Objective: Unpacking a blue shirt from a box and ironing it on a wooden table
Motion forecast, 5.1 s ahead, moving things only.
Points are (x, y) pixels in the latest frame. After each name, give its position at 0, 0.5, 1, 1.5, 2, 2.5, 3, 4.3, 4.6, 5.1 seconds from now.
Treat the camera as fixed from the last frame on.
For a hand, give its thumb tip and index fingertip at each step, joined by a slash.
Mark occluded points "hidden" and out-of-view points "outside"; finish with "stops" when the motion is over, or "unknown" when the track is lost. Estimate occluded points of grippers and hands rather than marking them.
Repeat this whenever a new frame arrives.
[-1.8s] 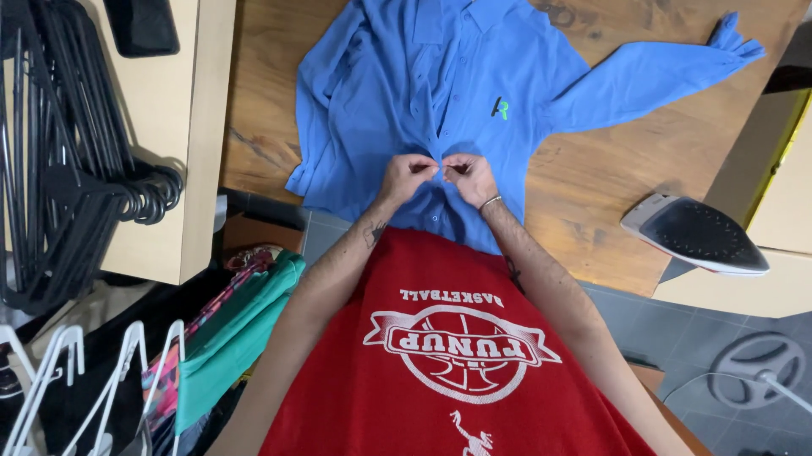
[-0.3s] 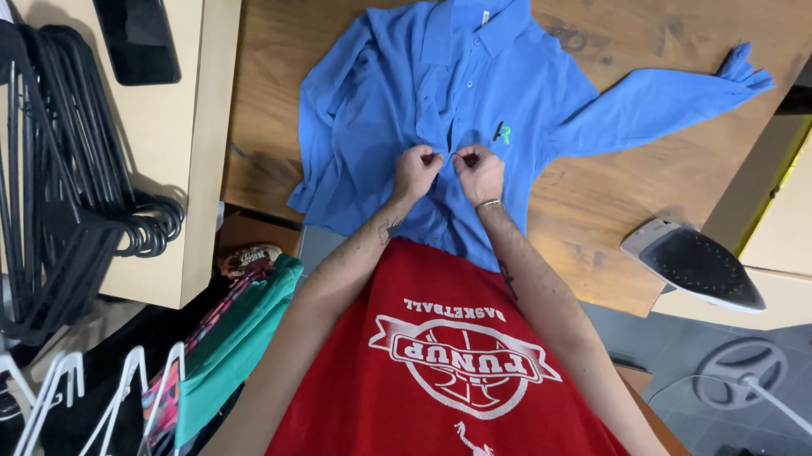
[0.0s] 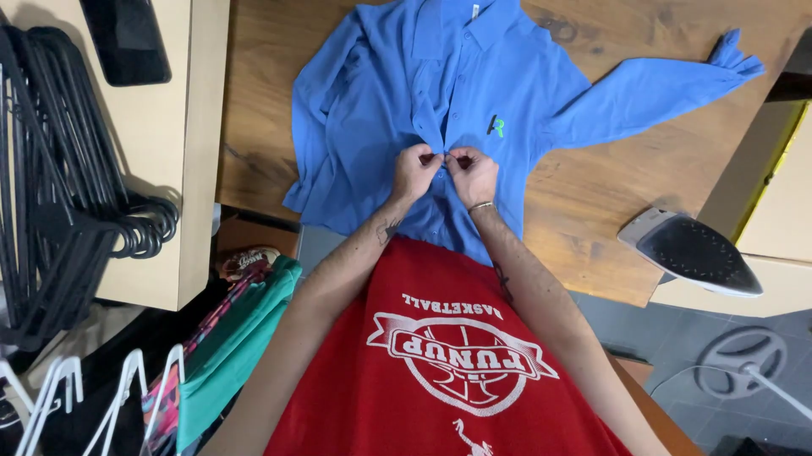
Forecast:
left hand: (442, 158)/(435, 161) (442, 160)/(435, 156) (439, 161)/(441, 157) (444, 160)/(442, 154) (440, 158)/(439, 154) (440, 161)/(440, 156) (427, 145)/(425, 144) (436, 124)/(430, 120) (443, 130)/(435, 123) (439, 133)/(439, 126)
right hand: (449, 158)/(450, 153) (444, 158)/(444, 154) (447, 159)/(444, 154) (446, 154)/(442, 154) (446, 159)/(441, 156) (448, 162)/(447, 149) (455, 156)/(456, 148) (456, 122)/(458, 119) (448, 127)/(449, 121) (448, 133)/(448, 126)

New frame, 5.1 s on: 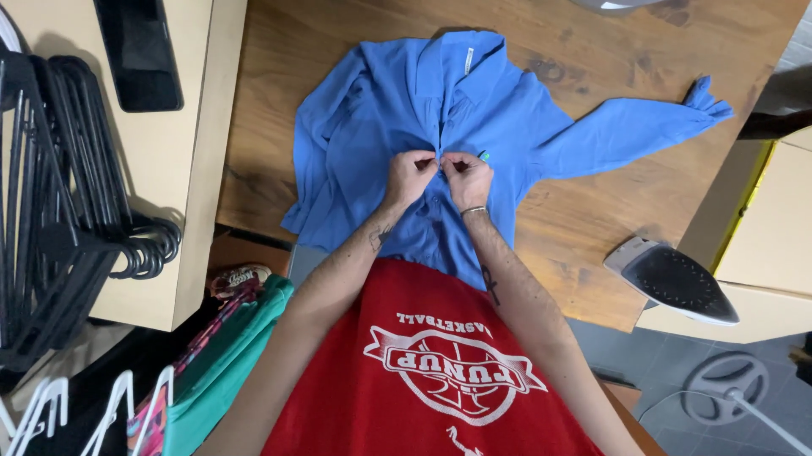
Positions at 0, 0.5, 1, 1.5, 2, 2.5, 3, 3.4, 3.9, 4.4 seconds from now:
blue button-up shirt: (436, 186) (436, 183) (436, 183) (436, 181) (440, 167) (440, 162) (449, 158) stops
left hand: (437, 161)/(437, 154) (439, 161)/(438, 155) (439, 162)/(439, 157) (437, 163)/(438, 160) (439, 126)/(430, 125) (425, 126)/(419, 122) (448, 121)/(440, 124) (448, 130)/(441, 126) (444, 133)/(447, 128) (448, 135)/(448, 129)
right hand: (445, 161)/(445, 155) (443, 159)/(442, 158) (446, 160)/(445, 160) (448, 166)/(448, 160) (459, 146)/(458, 143) (447, 136)/(449, 128) (456, 132)/(457, 130) (453, 133)/(453, 130) stops

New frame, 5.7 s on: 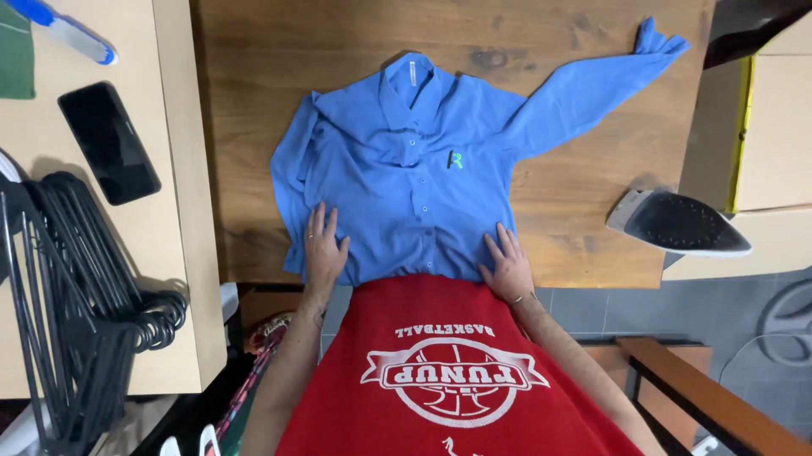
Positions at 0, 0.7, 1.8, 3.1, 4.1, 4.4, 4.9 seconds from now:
blue button-up shirt: (416, 184) (427, 205) (478, 283) (437, 179) (461, 133) (474, 132) (430, 163)
left hand: (346, 236)/(336, 210) (332, 216)/(324, 183) (610, 366)/(606, 362) (431, 76)/(434, 65) (448, 16)/outside (461, 93)/(464, 85) (492, 276)/(486, 264)
right hand: (481, 266)/(484, 237) (481, 286)/(501, 267) (565, 351)/(562, 348) (674, 64)/(671, 54) (730, 56)/(734, 54) (744, 95)/(750, 93) (685, 310)/(684, 310)

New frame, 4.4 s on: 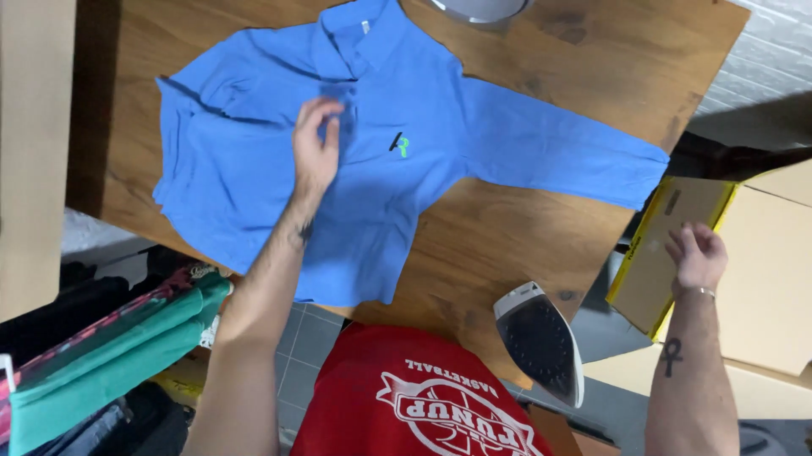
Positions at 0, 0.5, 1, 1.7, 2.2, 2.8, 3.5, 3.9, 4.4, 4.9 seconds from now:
blue button-up shirt: (340, 165) (313, 177) (309, 190) (294, 235) (311, 175) (312, 163) (302, 184) (319, 170) (314, 170) (319, 166)
left hand: (334, 118)/(341, 111) (339, 316)/(338, 302) (366, 298)/(368, 293) (351, 316)/(359, 302) (345, 304)/(358, 293) (316, 307)/(320, 299) (297, 311)/(291, 309) (351, 285)/(341, 273) (446, 184)/(438, 177) (458, 166)/(449, 165)
right hand: (685, 228)/(693, 229) (551, 420)/(552, 419) (417, 400)/(420, 393) (346, 339)/(373, 311) (368, 305)/(379, 292) (365, 309)/(386, 293) (381, 306)/(395, 292) (381, 305)/(388, 300) stops

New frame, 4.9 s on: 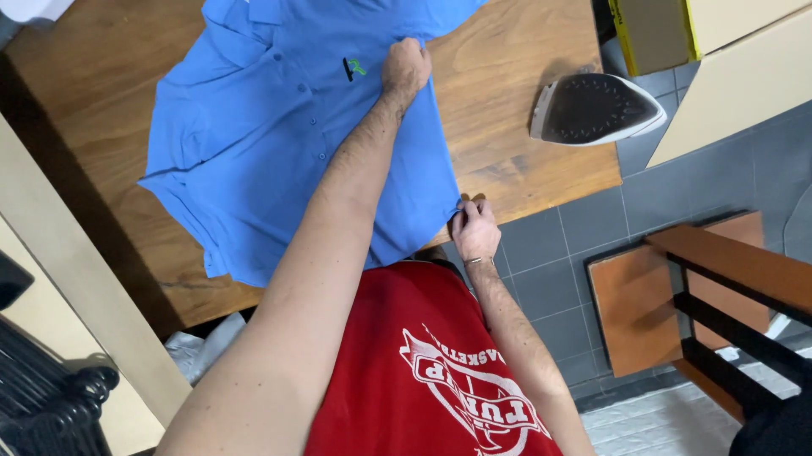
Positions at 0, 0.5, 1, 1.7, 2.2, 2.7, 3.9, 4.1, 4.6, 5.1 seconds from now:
blue button-up shirt: (317, 142) (322, 142) (314, 156) (306, 146) (299, 144) (288, 150) (323, 123) (325, 124) (294, 124) (295, 144)
left hand: (424, 50)/(416, 58) (349, 171)/(350, 165) (253, 290)/(253, 286) (176, 226)/(163, 226) (85, 161)/(100, 155) (155, 115)/(154, 97) unknown
right hand: (460, 212)/(459, 208) (461, 240)/(460, 218) (413, 242)/(408, 222) (410, 210)/(421, 205) (413, 204)/(426, 206) (378, 217)/(396, 196) (381, 242)/(399, 213) (385, 247)/(403, 217) (395, 251)/(407, 217) (431, 255)/(430, 229)

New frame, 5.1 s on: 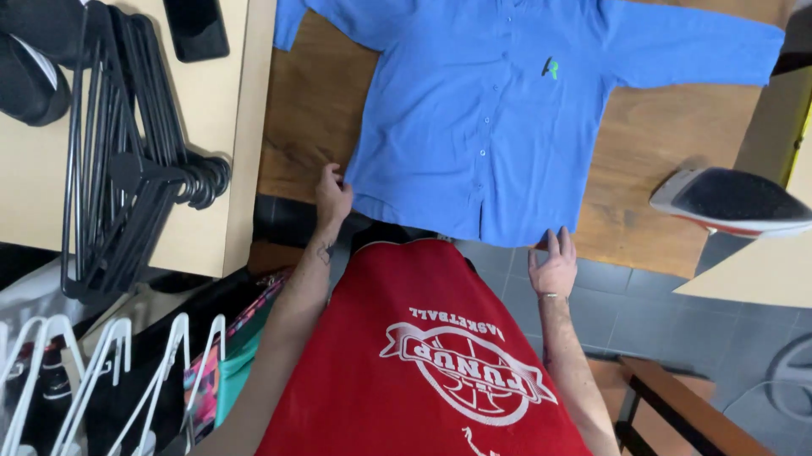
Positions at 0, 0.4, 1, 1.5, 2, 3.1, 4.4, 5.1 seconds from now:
left hand: (347, 184)/(337, 166) (379, 204)/(387, 193) (446, 228)/(451, 219) (456, 209)/(447, 212) (457, 207)/(448, 213) (451, 243)/(452, 238) (339, 195)/(338, 191) (341, 190)/(339, 188)
right hand: (531, 253)/(549, 230) (530, 252)/(542, 234) (483, 241)/(485, 230) (493, 234)/(490, 220) (480, 225)/(484, 218) (461, 243)/(464, 239) (580, 231)/(582, 230) (578, 231)/(582, 230)

